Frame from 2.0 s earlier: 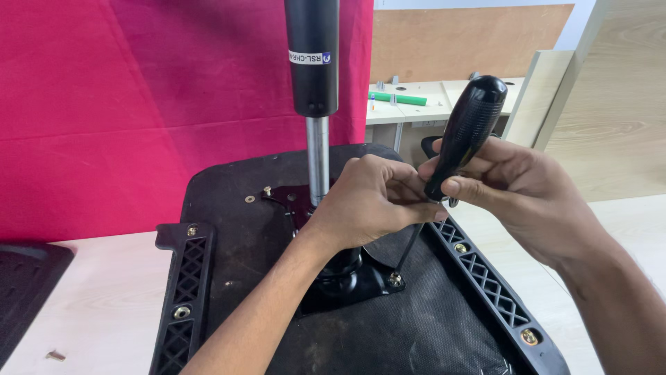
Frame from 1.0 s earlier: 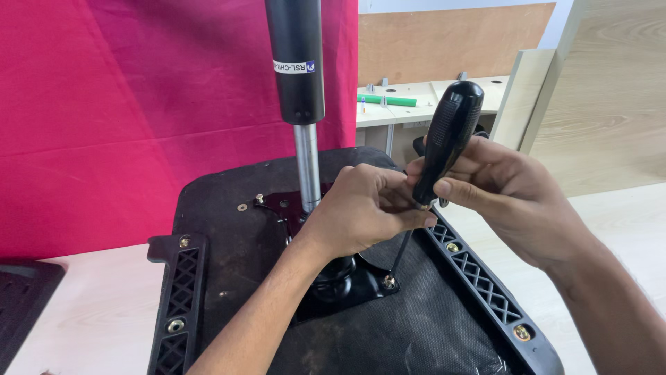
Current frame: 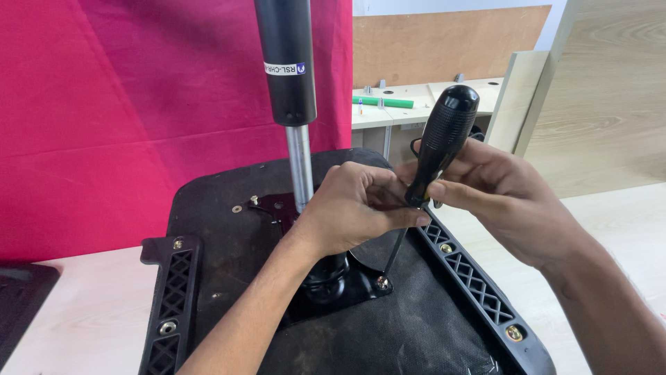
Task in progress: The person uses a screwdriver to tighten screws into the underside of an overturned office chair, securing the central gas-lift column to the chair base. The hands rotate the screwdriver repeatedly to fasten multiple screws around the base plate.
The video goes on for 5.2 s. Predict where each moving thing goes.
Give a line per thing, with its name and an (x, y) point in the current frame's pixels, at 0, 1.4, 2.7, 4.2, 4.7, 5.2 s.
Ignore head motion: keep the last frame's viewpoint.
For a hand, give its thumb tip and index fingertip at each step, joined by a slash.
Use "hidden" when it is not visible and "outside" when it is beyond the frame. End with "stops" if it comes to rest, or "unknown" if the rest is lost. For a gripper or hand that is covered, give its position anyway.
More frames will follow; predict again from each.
right hand: (435, 190)/(418, 163) (429, 194)/(423, 161) (435, 188)/(417, 168) (434, 189)/(424, 161) (440, 184)/(443, 157) (478, 171)/(479, 142)

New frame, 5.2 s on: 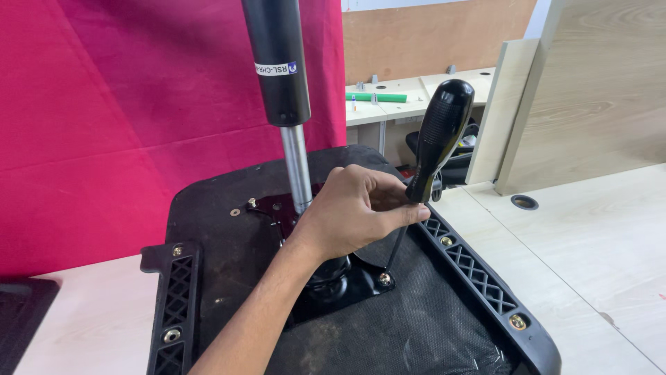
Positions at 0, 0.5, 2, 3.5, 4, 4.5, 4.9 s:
left hand: (421, 217)/(415, 208) (425, 219)/(419, 212) (423, 223)/(413, 219) (422, 227)/(417, 224) (420, 227)/(415, 221) (420, 227)/(413, 223) (422, 230)/(419, 221)
right hand: (478, 168)/(478, 138) (474, 162)/(463, 132) (435, 187)/(421, 165) (430, 195)/(415, 171) (427, 196)/(413, 170) (430, 192)/(416, 170) (427, 196)/(413, 170)

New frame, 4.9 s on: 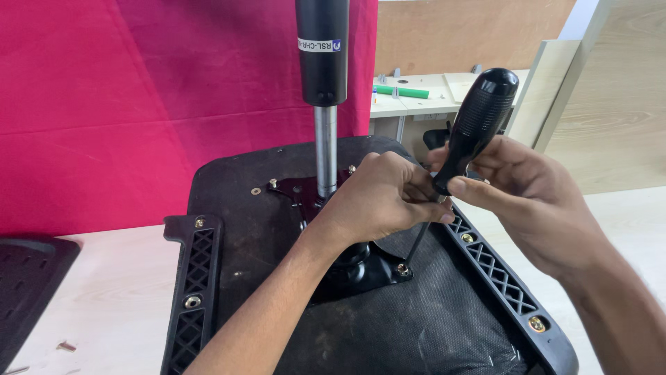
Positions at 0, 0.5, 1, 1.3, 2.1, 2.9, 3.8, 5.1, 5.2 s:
right hand: (458, 184)/(444, 157) (464, 179)/(449, 155) (461, 182)/(457, 156) (452, 181)/(458, 164) (465, 179)/(448, 155) (455, 177)/(446, 158) (459, 187)/(457, 159) (466, 176)/(446, 161) (462, 176)/(445, 159)

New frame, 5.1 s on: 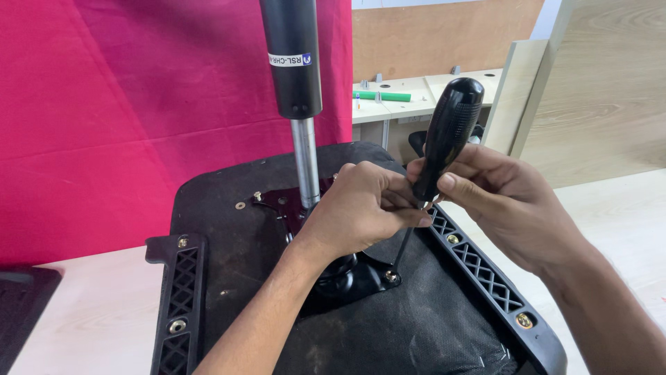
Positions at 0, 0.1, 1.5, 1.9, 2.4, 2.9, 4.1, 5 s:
right hand: (444, 181)/(424, 167) (441, 182)/(424, 165) (441, 179)/(425, 155) (440, 185)/(425, 161) (445, 180)/(427, 151) (440, 186)/(430, 156) (443, 187)/(429, 158) (451, 184)/(436, 150)

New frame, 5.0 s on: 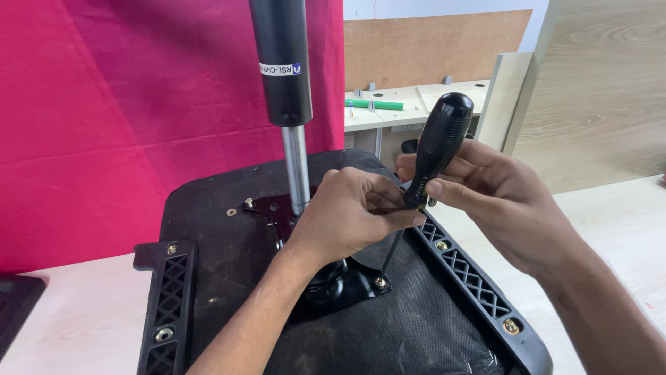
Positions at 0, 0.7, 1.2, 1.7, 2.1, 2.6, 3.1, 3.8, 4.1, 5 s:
right hand: (437, 192)/(423, 158) (423, 189)/(414, 159) (422, 193)/(412, 166) (429, 190)/(415, 163) (420, 193)/(408, 163) (424, 195)/(411, 168) (423, 190)/(408, 171) (418, 192)/(413, 170) (419, 196)/(408, 168) (414, 193)/(414, 170)

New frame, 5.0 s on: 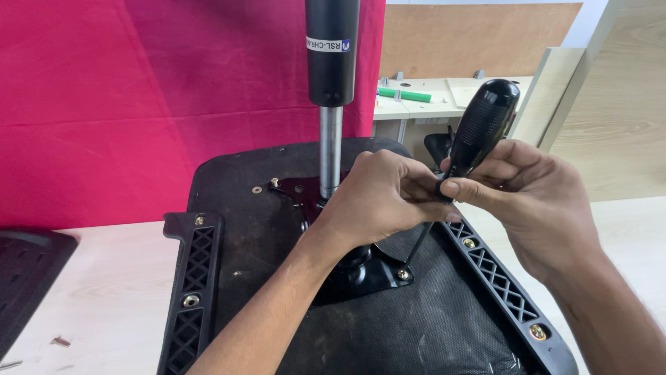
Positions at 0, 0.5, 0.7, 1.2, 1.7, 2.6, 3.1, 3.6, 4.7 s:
left hand: (455, 218)/(448, 201) (452, 226)/(441, 210) (447, 221)/(438, 216) (449, 215)/(439, 213) (450, 214)/(440, 204) (452, 211)/(441, 205) (454, 209)/(448, 207) (452, 210)/(449, 202) (454, 217)/(441, 200)
right hand: (454, 185)/(454, 161) (455, 182)/(456, 160) (455, 188)/(446, 158) (455, 187)/(444, 153) (449, 189)/(451, 164) (452, 179)/(458, 157) (450, 179)/(444, 153) (458, 178)/(439, 159) (449, 185)/(446, 166)

